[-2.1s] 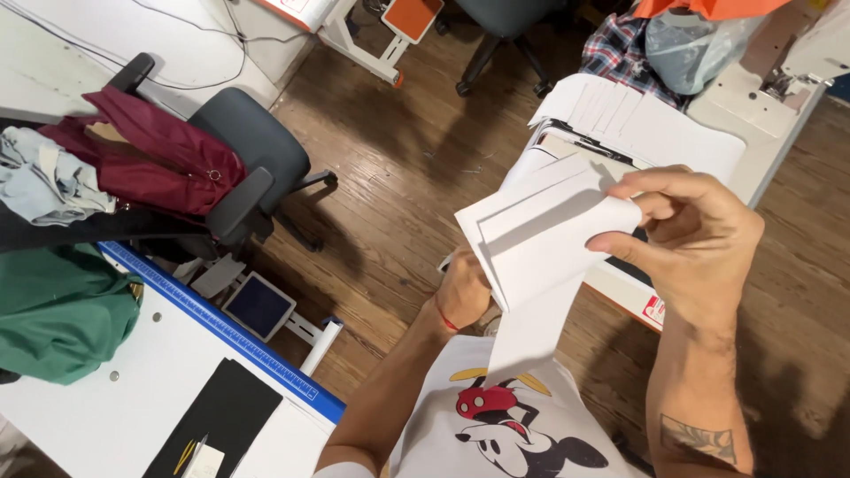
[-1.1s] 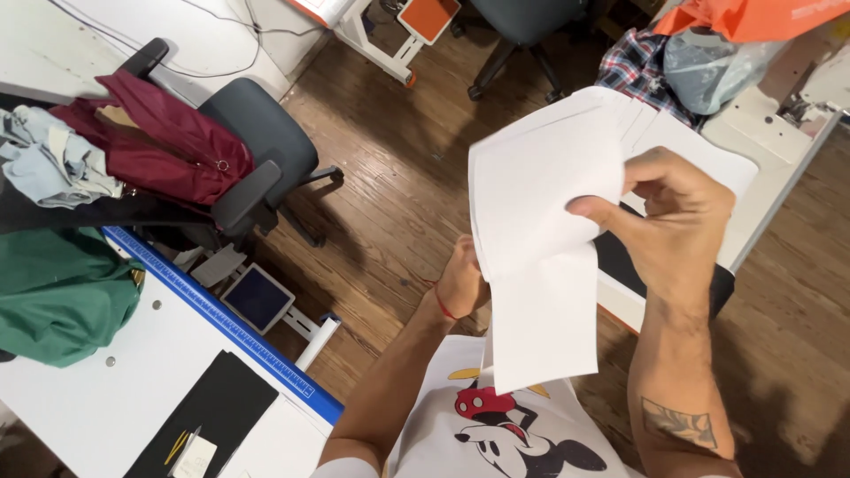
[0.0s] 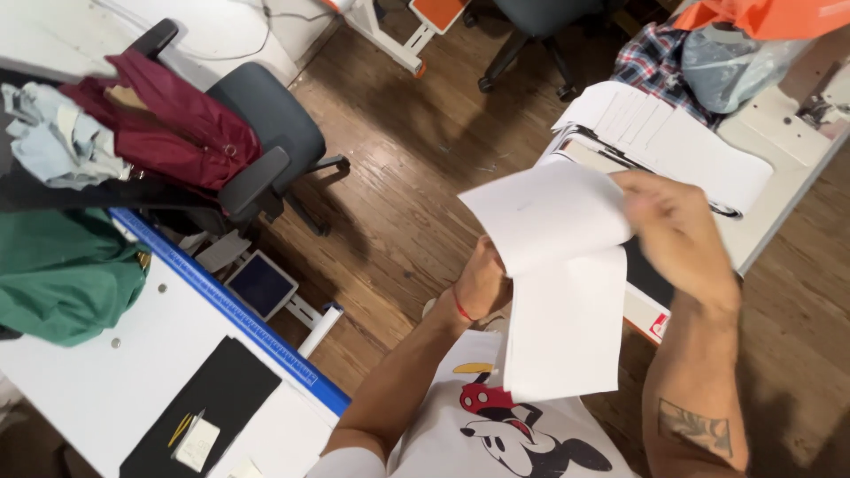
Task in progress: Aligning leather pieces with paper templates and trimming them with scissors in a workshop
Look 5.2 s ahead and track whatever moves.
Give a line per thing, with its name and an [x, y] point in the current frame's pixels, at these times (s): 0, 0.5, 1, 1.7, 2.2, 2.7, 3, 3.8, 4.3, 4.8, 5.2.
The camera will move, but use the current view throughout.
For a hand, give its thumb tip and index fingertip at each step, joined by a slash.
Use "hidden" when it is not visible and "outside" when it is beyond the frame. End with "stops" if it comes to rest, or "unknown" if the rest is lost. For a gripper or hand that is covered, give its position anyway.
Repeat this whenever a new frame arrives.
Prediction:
bundle of white and black cut pieces: [558, 266] [561, 252] [552, 276] [564, 242] [546, 241] [571, 269] [553, 268] [562, 259] [529, 291] [550, 214] [591, 230]
left hand: [526, 253]/[532, 231] [544, 254]/[553, 238] [537, 243]/[547, 236] [539, 261]/[550, 262] [506, 242]/[532, 223] [518, 240]/[535, 229] [524, 251]/[528, 249] [516, 257]/[497, 269] [539, 260]/[554, 241] [555, 256]/[550, 274] [549, 288]/[526, 309]
right hand: [632, 190]/[596, 191] [621, 149]/[680, 156] [639, 239]/[620, 266] [624, 153]/[671, 135] [638, 246]/[636, 247] [647, 286]/[658, 300] [590, 272]/[615, 251] [654, 274]/[624, 243] [602, 288]/[594, 252] [567, 226]/[585, 206] [612, 255]/[623, 243]

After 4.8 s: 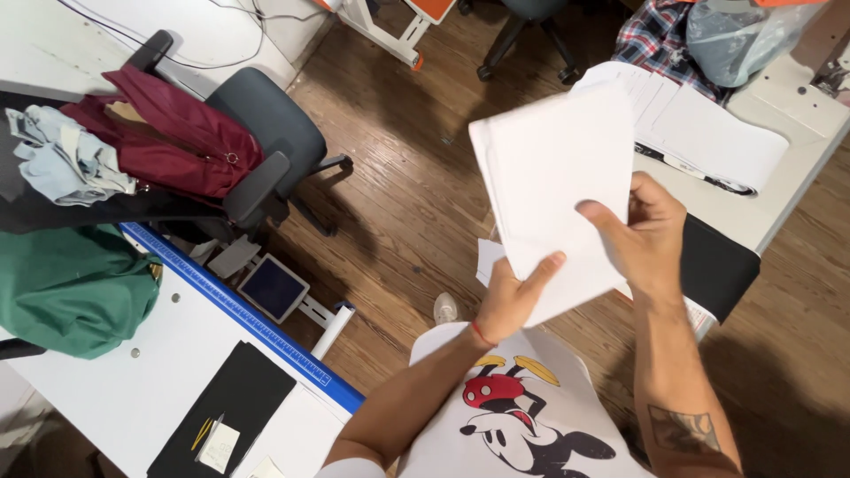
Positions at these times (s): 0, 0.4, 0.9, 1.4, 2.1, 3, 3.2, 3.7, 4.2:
bundle of white and black cut pieces: [555, 199] [599, 215] [607, 231] [631, 228] [606, 233] [635, 228] [642, 221] [615, 227] [635, 219]
left hand: [561, 243]/[557, 261] [555, 276]/[534, 298] [561, 273]/[525, 300] [544, 254]/[510, 221] [553, 263]/[528, 270] [544, 249]/[528, 254] [547, 253]/[553, 243] [564, 267]/[536, 273] [566, 255]/[563, 240]
right hand: [573, 211]/[592, 189] [622, 239]/[633, 226] [643, 245]/[658, 214] [659, 265]/[679, 207] [651, 243]/[665, 210] [667, 246]/[692, 197] [659, 249]/[691, 197] [655, 239]/[669, 211] [668, 237]/[693, 185]

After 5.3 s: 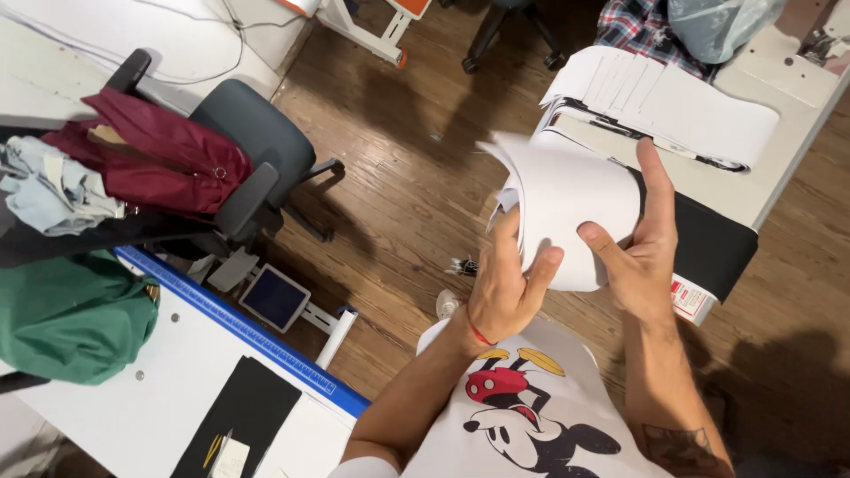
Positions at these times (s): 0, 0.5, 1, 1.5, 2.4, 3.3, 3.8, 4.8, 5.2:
bundle of white and black cut pieces: [571, 212] [545, 194] [473, 216] [502, 168] [471, 161] [488, 157] stops
stack of long white paper strips: [664, 106] [664, 106] [664, 106] [666, 114] [734, 151] [667, 181] [645, 183] [663, 177] [752, 211]
left hand: [553, 248]/[525, 197] [534, 271]/[500, 271] [470, 220]/[463, 215] [489, 192]/[479, 192] [462, 161]/[449, 161] [477, 158]/[465, 158] [473, 160]/[460, 164] stops
right hand: [594, 221]/[658, 148] [584, 145]/[601, 111] [671, 141]/[682, 97] [672, 149]/[677, 100] [842, 130]/[833, 120] [818, 183]/[816, 188] [803, 189]/[786, 203] [703, 134]/[730, 101] [788, 163]/[770, 177]

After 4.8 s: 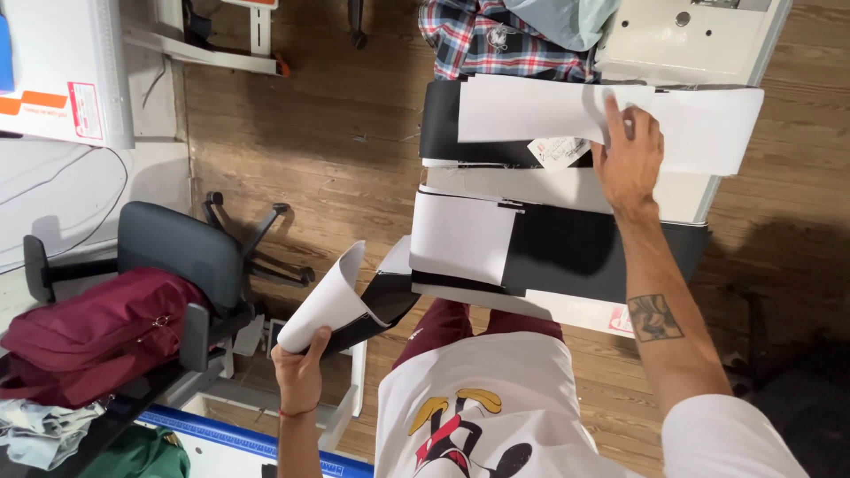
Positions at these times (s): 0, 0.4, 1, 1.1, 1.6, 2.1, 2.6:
bundle of white and black cut pieces: [340, 305] [340, 303] [296, 292] [264, 295] [429, 150] [584, 156] [571, 149]
stack of long white paper strips: [604, 122] [728, 119] [675, 126] [674, 126] [674, 126] [674, 126] hidden
small printed paper tag: [556, 151] [556, 151] [556, 151] [555, 138] [638, 152] outside [803, 131]
left hand: [326, 331]/[322, 323] [324, 328]/[322, 322] [271, 320]/[261, 310] [234, 321]/[220, 306] [413, 240]/[427, 201] [655, 176]/[645, 149] [592, 200]/[643, 141]
right hand: [597, 136]/[612, 96] [713, 145]/[696, 162] [567, 126]/[612, 112] [552, 131]/[603, 110] [608, 146]/[608, 146] [755, 176]/[757, 170] [761, 158]/[757, 156]

